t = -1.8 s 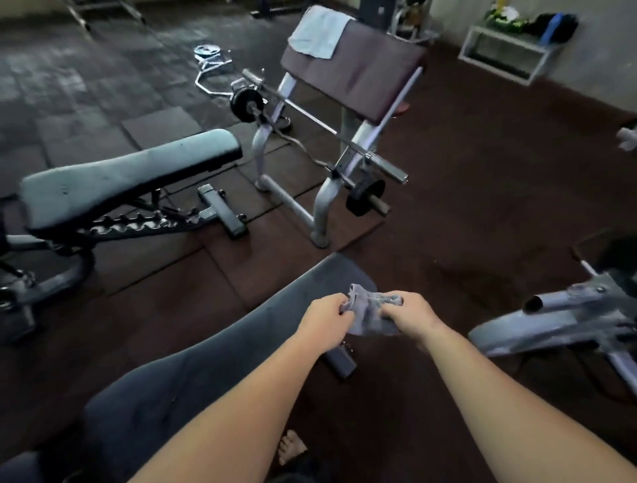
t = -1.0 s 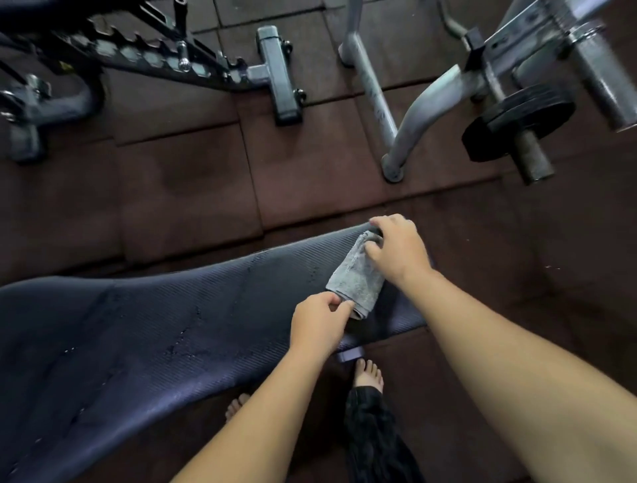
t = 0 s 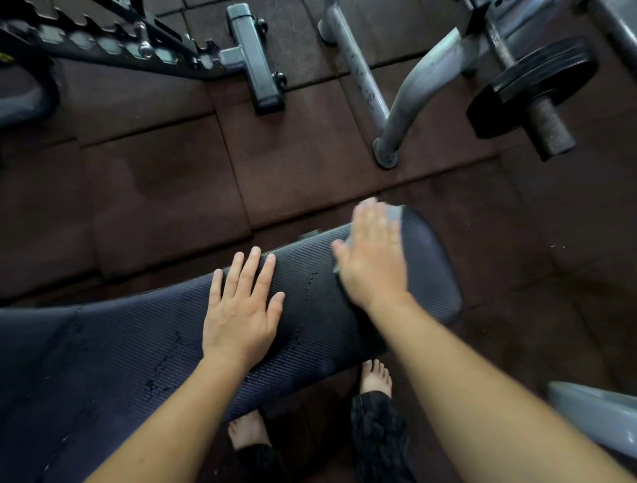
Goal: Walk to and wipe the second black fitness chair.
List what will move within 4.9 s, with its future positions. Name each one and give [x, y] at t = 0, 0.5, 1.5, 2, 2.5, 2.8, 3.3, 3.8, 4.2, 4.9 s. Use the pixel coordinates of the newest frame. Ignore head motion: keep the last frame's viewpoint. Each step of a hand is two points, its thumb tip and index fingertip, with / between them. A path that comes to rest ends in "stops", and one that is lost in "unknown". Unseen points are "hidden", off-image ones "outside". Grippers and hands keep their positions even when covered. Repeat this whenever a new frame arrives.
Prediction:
small grey cleaning cloth: [370, 237] [345, 248] [358, 307] [332, 301] [270, 345] [342, 304] [321, 272] [288, 269] [251, 297] [191, 381]
left hand: [276, 292]/[264, 257] [276, 293]/[264, 258] [275, 292]/[262, 257] [275, 292]/[263, 256] [244, 304]/[236, 266] [211, 319]/[204, 279] [178, 329]/[166, 289] [117, 362]/[102, 323] [117, 364]/[100, 323] [99, 378]/[93, 337]
right hand: [334, 249]/[361, 214] [314, 261]/[339, 223] [343, 320]/[369, 282] [311, 328]/[323, 283] [256, 367]/[268, 319] [313, 314]/[344, 273] [297, 279]/[328, 243] [256, 281]/[282, 243] [240, 310]/[261, 266] [169, 394]/[197, 348]

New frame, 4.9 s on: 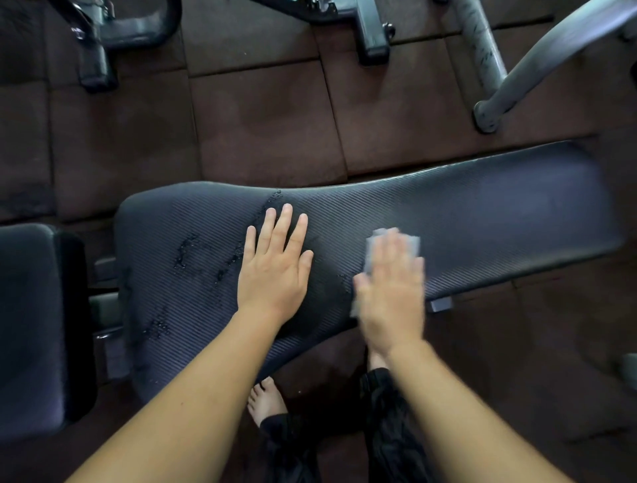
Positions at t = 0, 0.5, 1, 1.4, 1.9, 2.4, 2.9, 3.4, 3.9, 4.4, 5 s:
small grey cleaning cloth: [380, 267] [292, 278] [256, 253] [239, 232] [198, 248] [164, 281] [137, 273] [155, 281] [156, 327] [171, 318] [248, 317]
left hand: [303, 250]/[295, 216] [244, 257]/[232, 222] [203, 258]/[187, 224] [181, 260]/[162, 228] [143, 254]/[114, 234] [137, 292]/[102, 265] [118, 301]/[102, 278] [86, 312]/[118, 292] [67, 343]/[127, 313] [66, 356]/[131, 326] [121, 332]/[118, 316]
right hand: [363, 274]/[382, 240] [285, 290]/[293, 247] [249, 260]/[252, 218] [227, 240]/[238, 198] [191, 269]/[193, 225] [167, 292]/[158, 249] [142, 272]/[130, 234] [156, 290]/[138, 254] [154, 321]/[138, 284] [164, 319]/[162, 275] [231, 327]/[255, 280]

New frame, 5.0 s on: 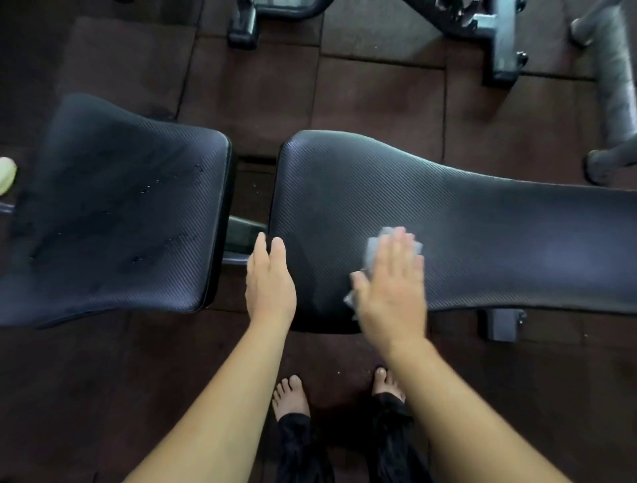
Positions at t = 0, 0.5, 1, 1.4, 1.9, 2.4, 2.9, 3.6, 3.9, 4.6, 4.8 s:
small grey cleaning cloth: [378, 267] [407, 261] [392, 258] [403, 268] [390, 267] [209, 206] [177, 172] [180, 191] [137, 160] [156, 181] [120, 140]
left hand: [272, 242]/[260, 230] [305, 256]/[274, 230] [316, 265]/[288, 234] [403, 290]/[375, 265] [373, 282]/[362, 275] [203, 233]/[200, 234] [145, 177]/[145, 175] [84, 184]/[71, 153] [85, 183]/[72, 152] [49, 174]/[40, 147] [36, 177]/[29, 155]
right hand: [363, 270]/[393, 236] [382, 273]/[408, 240] [378, 262]/[415, 242] [418, 263]/[422, 238] [398, 262]/[404, 256] [216, 183]/[214, 172] [174, 136]/[178, 113] [167, 200]/[180, 163] [122, 186]/[138, 150] [144, 189]/[155, 154] [104, 139]/[126, 108]

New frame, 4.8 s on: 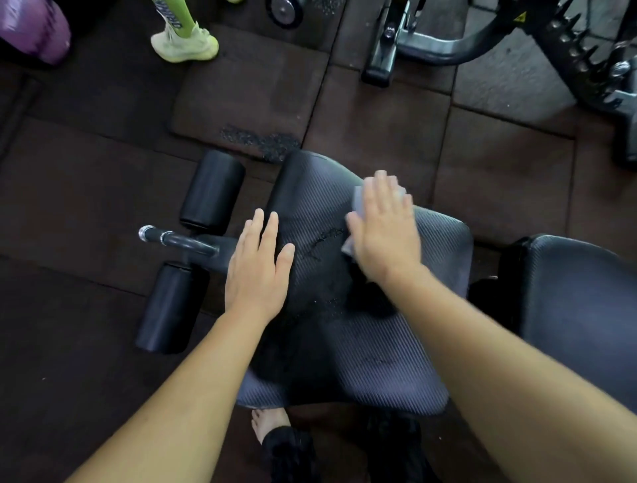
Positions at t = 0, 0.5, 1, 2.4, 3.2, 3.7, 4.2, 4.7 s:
small grey cleaning cloth: [364, 215] [342, 202] [307, 196] [274, 267] [255, 352] [313, 356] [398, 350] [427, 328]
left hand: [286, 245]/[270, 214] [274, 244]/[263, 215] [248, 230]/[259, 220] [183, 313]/[233, 309] [185, 309]/[233, 306] [265, 298]/[247, 268] [282, 306]/[260, 269] [288, 292]/[264, 255]
right hand: [354, 214]/[373, 182] [326, 204]/[344, 170] [297, 191]/[315, 160] [256, 262]/[261, 241] [259, 369]/[247, 331] [317, 359]/[320, 313] [387, 360]/[403, 315] [421, 314]/[443, 276]

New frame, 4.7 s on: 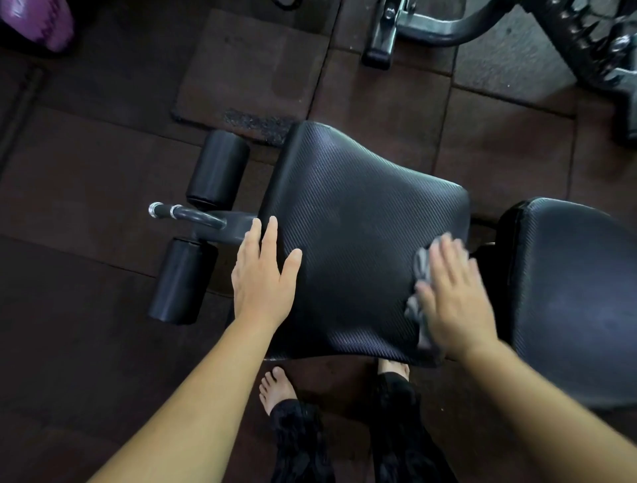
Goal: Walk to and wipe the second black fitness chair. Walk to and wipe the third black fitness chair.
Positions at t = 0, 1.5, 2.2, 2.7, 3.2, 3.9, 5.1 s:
small grey cleaning cloth: [426, 287] [362, 258] [393, 270] [56, 348] outside outside outside
left hand: [293, 251]/[270, 219] [360, 258]/[338, 250] [363, 264]/[383, 279] outside/[11, 447] outside outside outside
right hand: [421, 273]/[441, 238] [366, 242]/[371, 231] [381, 308]/[371, 242] [8, 323]/[40, 348] unknown

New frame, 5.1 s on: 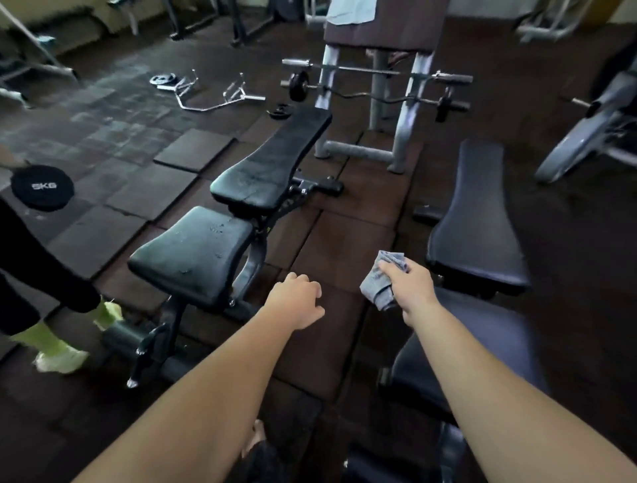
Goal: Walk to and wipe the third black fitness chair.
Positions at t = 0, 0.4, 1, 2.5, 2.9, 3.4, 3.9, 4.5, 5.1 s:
small grey cleaning cloth: [382, 280] [343, 224] [398, 130] [320, 75] [315, 102] [309, 117] [298, 128] [318, 115] [312, 117]
left hand: [321, 307]/[318, 294] [294, 238]/[297, 230] [349, 151]/[351, 149] [315, 78]/[315, 79] [316, 105]/[317, 109] [304, 118]/[299, 121] [292, 131]/[280, 132] stops
right hand: [380, 266]/[379, 266] [347, 211]/[346, 209] [401, 120]/[400, 117] [321, 76]/[320, 77] [312, 98]/[307, 99] [306, 114]/[300, 115] [300, 128]/[292, 124] [316, 115]/[311, 110] [308, 118]/[302, 114]

